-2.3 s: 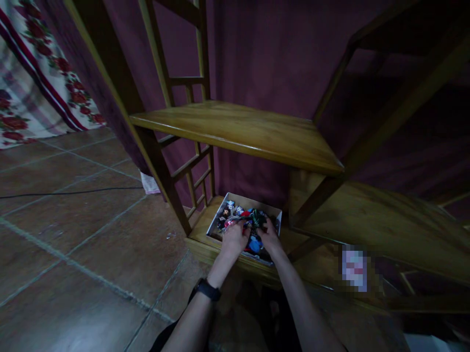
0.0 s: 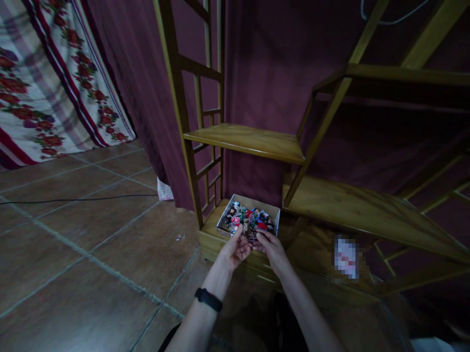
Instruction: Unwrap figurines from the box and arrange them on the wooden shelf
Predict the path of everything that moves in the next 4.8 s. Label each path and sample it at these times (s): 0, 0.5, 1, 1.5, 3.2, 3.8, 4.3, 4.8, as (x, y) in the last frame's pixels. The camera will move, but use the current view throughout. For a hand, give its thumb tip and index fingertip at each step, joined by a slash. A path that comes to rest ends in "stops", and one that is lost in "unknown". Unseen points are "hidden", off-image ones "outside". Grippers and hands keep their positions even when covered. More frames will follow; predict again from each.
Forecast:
green and bronze figurine: (249, 228) (252, 224) (248, 220) (247, 220) (244, 216) (250, 215) stops
left hand: (243, 226)/(245, 238) (247, 226)/(250, 231) (247, 225)/(248, 222) (243, 223)/(246, 222) (240, 217)/(244, 225) (245, 219)/(248, 221) (241, 221)/(242, 217) (243, 220)/(246, 217)
right hand: (259, 235)/(256, 230) (261, 234)/(260, 226) (262, 234)/(259, 223) (260, 240)/(258, 225) (260, 237)/(259, 221) (260, 229)/(262, 220) (263, 228)/(260, 221) (261, 232)/(255, 226)

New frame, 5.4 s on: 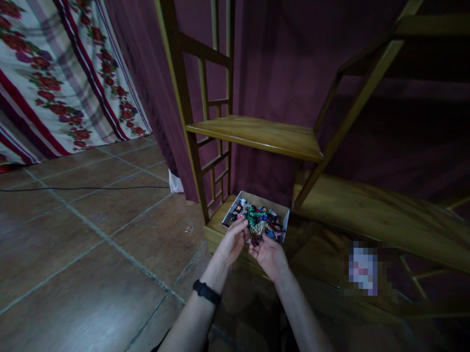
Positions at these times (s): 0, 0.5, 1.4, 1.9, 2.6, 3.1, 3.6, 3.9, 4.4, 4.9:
green and bronze figurine: (255, 222) (251, 219) (251, 220) (253, 220) (254, 233) (265, 242) (270, 242) (264, 220) (257, 215) (262, 217)
left hand: (248, 222)/(249, 222) (244, 220)/(244, 216) (243, 219)/(245, 215) (242, 222)/(243, 217) (253, 231)/(252, 230) (260, 243)/(259, 237) (263, 239)/(263, 230) (255, 226)/(253, 221) (251, 223)/(245, 221) (256, 227)/(251, 225)
right hand: (263, 233)/(253, 235) (257, 236)/(254, 235) (267, 234)/(269, 231) (265, 236)/(267, 232) (263, 239)/(262, 228) (265, 240)/(263, 232) (268, 236)/(267, 231) (264, 236)/(261, 233) (263, 235)/(267, 224) (267, 235)/(271, 224)

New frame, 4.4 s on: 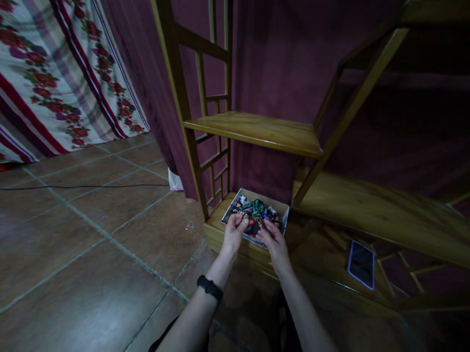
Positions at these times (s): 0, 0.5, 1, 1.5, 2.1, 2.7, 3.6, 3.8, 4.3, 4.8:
green and bronze figurine: (256, 212) (261, 214) (257, 214) (260, 216) (264, 218) (261, 218) (263, 224) stops
left hand: (250, 220)/(244, 219) (255, 224)/(250, 222) (251, 222)/(251, 217) (253, 225)/(253, 219) (257, 228)/(257, 223) (253, 225)/(253, 220) (259, 230)/(257, 221) (258, 230)/(256, 223) (257, 232)/(256, 228) (259, 237)/(261, 229)

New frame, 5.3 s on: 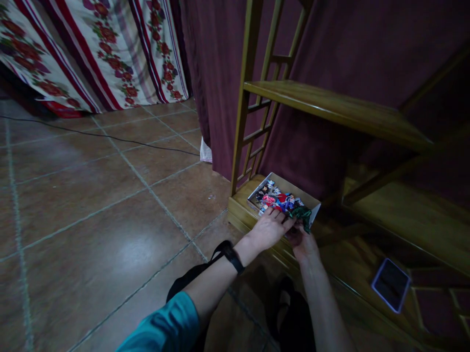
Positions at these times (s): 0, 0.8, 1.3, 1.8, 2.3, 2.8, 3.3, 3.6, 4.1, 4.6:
green and bronze figurine: (300, 216) (309, 224) (305, 235) (302, 229) (297, 216) (289, 211) (289, 210) (287, 210) (283, 217) (295, 256)
left hand: (290, 227)/(293, 221) (293, 240)/(300, 231) (286, 255)/(296, 246) (288, 253)/(297, 242) (288, 229)/(288, 219) (287, 218)/(284, 216) (286, 216)/(282, 214) (286, 218)/(281, 215) (282, 228)/(275, 222) (291, 279)/(283, 267)
right hand: (296, 224)/(298, 222) (304, 229)/(300, 223) unknown

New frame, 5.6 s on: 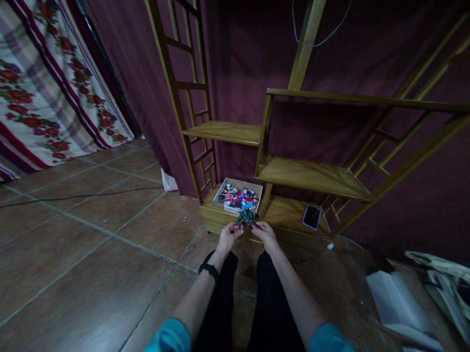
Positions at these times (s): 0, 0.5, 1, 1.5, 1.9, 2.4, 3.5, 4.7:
green and bronze figurine: (247, 219) (248, 220) (249, 218) (249, 218) (249, 218) (251, 214) (261, 223) (264, 221)
left hand: (245, 232)/(241, 227) (247, 234)/(242, 229) (247, 230)/(245, 224) (248, 231)/(244, 227) (248, 230)/(244, 225) (249, 227)/(246, 220) (253, 240)/(255, 231) (256, 236)/(263, 230)
right hand: (254, 229)/(257, 225) (254, 230)/(255, 226) (258, 228)/(257, 225) (258, 227)/(257, 223) (259, 229)/(259, 224) (263, 228)/(264, 222) (258, 232)/(260, 220) (263, 226)/(262, 218)

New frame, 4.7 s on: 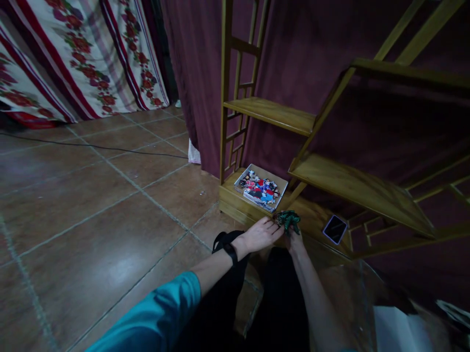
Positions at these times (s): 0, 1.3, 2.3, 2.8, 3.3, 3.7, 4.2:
green and bronze figurine: (288, 221) (283, 216) (275, 209) (270, 208) stops
left hand: (277, 234)/(286, 230) (272, 224)/(276, 214) (271, 217)/(271, 210) (266, 212)/(266, 208) stops
right hand: (285, 225)/(285, 216) (280, 221)/(284, 214) (277, 221)/(279, 213) (276, 220)/(279, 210) stops

